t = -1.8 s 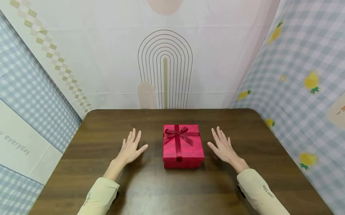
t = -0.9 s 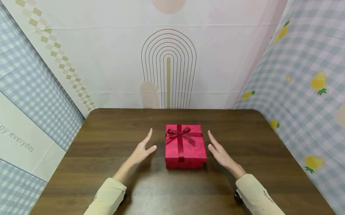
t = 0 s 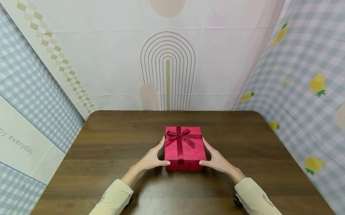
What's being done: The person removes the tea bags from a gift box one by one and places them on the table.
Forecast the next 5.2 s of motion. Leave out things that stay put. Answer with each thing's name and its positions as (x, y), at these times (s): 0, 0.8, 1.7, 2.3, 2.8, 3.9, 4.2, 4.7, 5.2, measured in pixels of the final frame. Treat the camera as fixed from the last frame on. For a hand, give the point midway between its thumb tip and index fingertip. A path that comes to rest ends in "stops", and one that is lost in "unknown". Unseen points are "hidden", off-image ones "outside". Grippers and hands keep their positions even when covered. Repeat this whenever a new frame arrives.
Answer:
red gift box lid with bow: (185, 145) (185, 143) (181, 135) (160, 134) (134, 137) (128, 148) (131, 150) (132, 152) (132, 153)
left hand: (170, 148) (169, 148) (165, 141) (143, 139) (119, 143) (114, 155) (117, 156) (118, 160) (115, 158)
right hand: (201, 149) (201, 148) (198, 140) (177, 138) (154, 140) unknown

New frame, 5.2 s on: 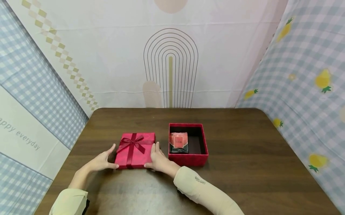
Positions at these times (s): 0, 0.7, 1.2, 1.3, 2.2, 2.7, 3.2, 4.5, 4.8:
red and black tea bag: (179, 143) (179, 143) (179, 143) (179, 143) (178, 142) (177, 140) (177, 139) (194, 127) (201, 126)
left hand: (119, 154) (133, 140) (151, 138) (155, 138) unknown
right hand: (150, 154) (155, 135) (175, 131) (178, 131) (183, 139) (181, 138) (178, 139) (199, 127) (207, 126)

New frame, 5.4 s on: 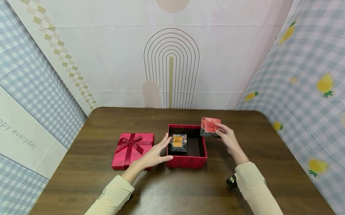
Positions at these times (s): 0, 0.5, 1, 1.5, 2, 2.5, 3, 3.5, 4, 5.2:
red and black tea bag: (211, 128) (216, 129) (215, 136) (213, 138) stops
right hand: (217, 127) (221, 128) (219, 134) (218, 137) (219, 137) (218, 138) (218, 134) (217, 128) (207, 125) (184, 133)

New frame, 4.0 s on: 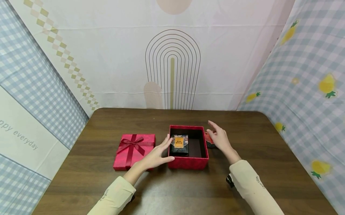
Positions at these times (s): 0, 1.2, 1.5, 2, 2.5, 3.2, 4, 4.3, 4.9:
orange and black tea bag: (180, 144) (180, 144) (179, 143) (179, 144) (177, 142) (178, 140) (185, 134) (192, 131) (204, 130)
right hand: (209, 126) (185, 133) (184, 140) (184, 142) (181, 141) (182, 138) (190, 132) (198, 129) (211, 129)

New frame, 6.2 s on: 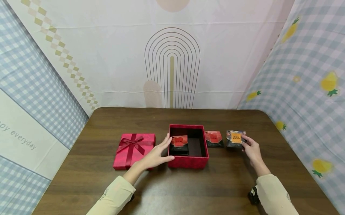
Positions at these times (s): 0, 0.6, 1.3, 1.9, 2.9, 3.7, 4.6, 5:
right hand: (244, 139) (243, 140) (243, 140) (246, 136) (217, 122) (189, 126) (185, 137) (184, 140)

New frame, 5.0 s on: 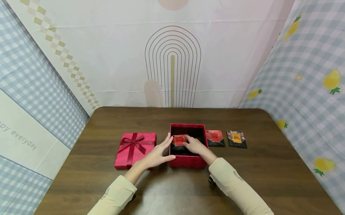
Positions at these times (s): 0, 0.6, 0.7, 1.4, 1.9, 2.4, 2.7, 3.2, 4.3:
red and black tea bag: (180, 143) (180, 142) (180, 142) (177, 140) (179, 136) (184, 133) (191, 128) (207, 126) (245, 131)
right hand: (185, 139) (184, 139) (185, 138) (180, 138) (183, 136) (190, 131) (198, 128) (216, 124) (253, 129)

